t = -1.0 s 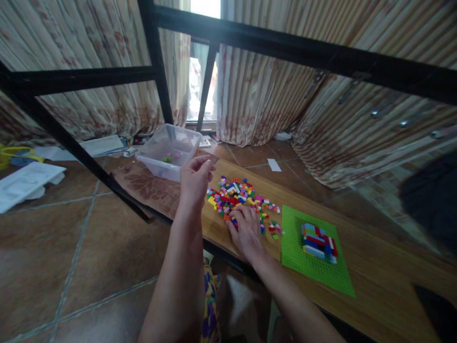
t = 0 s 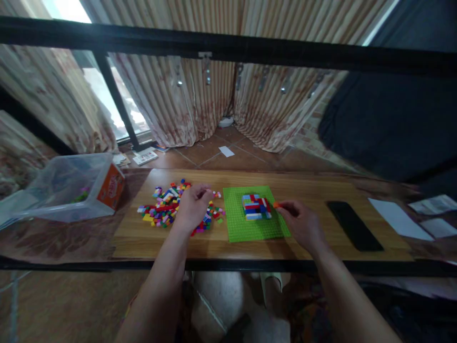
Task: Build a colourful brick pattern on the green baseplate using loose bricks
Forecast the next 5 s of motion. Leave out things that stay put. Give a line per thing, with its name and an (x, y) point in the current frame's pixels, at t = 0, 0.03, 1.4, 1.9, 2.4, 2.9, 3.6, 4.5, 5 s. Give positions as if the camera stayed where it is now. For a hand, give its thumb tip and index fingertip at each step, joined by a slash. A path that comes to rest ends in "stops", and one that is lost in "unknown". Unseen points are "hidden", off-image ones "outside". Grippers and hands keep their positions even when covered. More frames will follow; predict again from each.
orange brick: (276, 205) (279, 205) (269, 212) stops
left hand: (214, 192)/(215, 189) (221, 196)/(222, 193) (263, 227)/(264, 211) (263, 229)/(264, 212) (259, 228)/(266, 213) (254, 220)/(253, 216) (219, 221)/(220, 224) (259, 204)/(257, 205) (261, 206)/(258, 210)
right hand: (277, 207)/(278, 207) (280, 208)/(280, 208) (271, 207)/(271, 211) (270, 208)/(269, 212) (268, 209)/(270, 218) (268, 210)/(271, 217) (275, 198)/(275, 204) (257, 209)/(254, 205) (259, 209)/(255, 207)

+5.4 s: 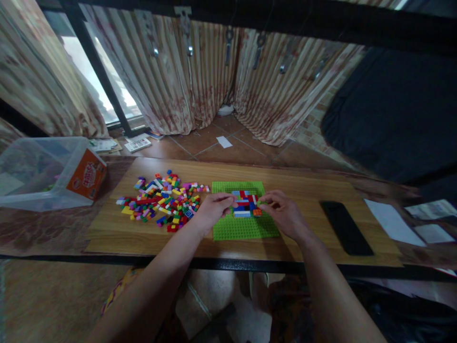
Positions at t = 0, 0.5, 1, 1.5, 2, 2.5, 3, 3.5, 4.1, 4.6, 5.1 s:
left hand: (237, 199)/(238, 201) (237, 203)/(239, 205) (237, 204)/(239, 206) (236, 205)/(239, 206) (236, 206)/(239, 206) (236, 208)/(239, 208) (218, 196)/(221, 198) (194, 194)/(197, 199) (224, 212)/(227, 214) (233, 210)/(233, 196) (239, 219)/(237, 194)

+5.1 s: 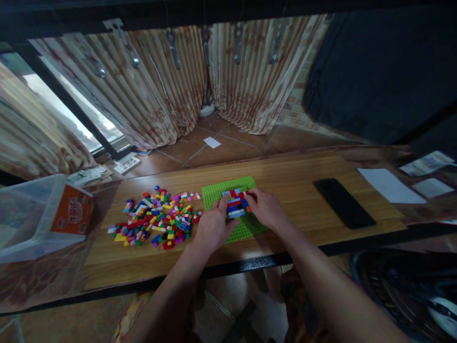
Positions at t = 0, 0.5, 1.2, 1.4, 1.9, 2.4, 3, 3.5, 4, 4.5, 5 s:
black smartphone: (343, 203) (338, 199) (306, 193) (295, 192) (293, 189) (294, 191) (293, 192) (294, 192) (297, 186) stops
left hand: (233, 220)/(226, 195) (227, 215)/(225, 194) stops
right hand: (244, 196)/(244, 197) (322, 193)/(348, 188) (292, 194)/(316, 189) (282, 191)/(302, 185) (280, 189)/(300, 183) (298, 194)/(301, 184) (298, 192)/(314, 184) (292, 209)/(313, 190) (292, 202)/(311, 188) (295, 199)/(311, 189) (288, 195)/(304, 183)

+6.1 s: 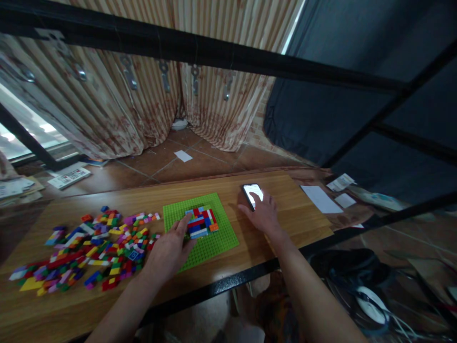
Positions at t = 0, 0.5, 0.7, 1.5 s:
right hand: (241, 205)/(250, 194) (249, 203)/(260, 191) (254, 209)/(265, 198) (254, 200)/(264, 190)

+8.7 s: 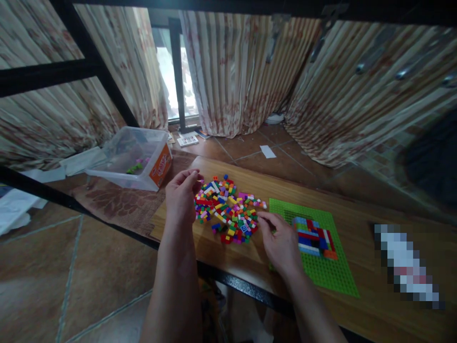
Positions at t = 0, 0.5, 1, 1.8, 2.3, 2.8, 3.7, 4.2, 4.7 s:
small red-orange brick: hidden hidden hidden hidden hidden (211, 178) (213, 177) (234, 195) (368, 239)
left hand: (201, 172)/(199, 173) (183, 169)/(181, 171) (168, 171)/(168, 172) (159, 171)/(160, 173) (151, 172)/(151, 173) (153, 171)/(153, 173) (159, 170)/(158, 172) (178, 167)/(177, 167) (305, 210)/(304, 210)
right hand: (262, 219)/(255, 216) (240, 195)/(235, 192) (227, 201)/(224, 196) (225, 199)/(218, 196) (179, 202)/(182, 198) (185, 201)/(187, 202) (210, 179)/(215, 179) (230, 200)/(227, 195) (369, 223)/(359, 218)

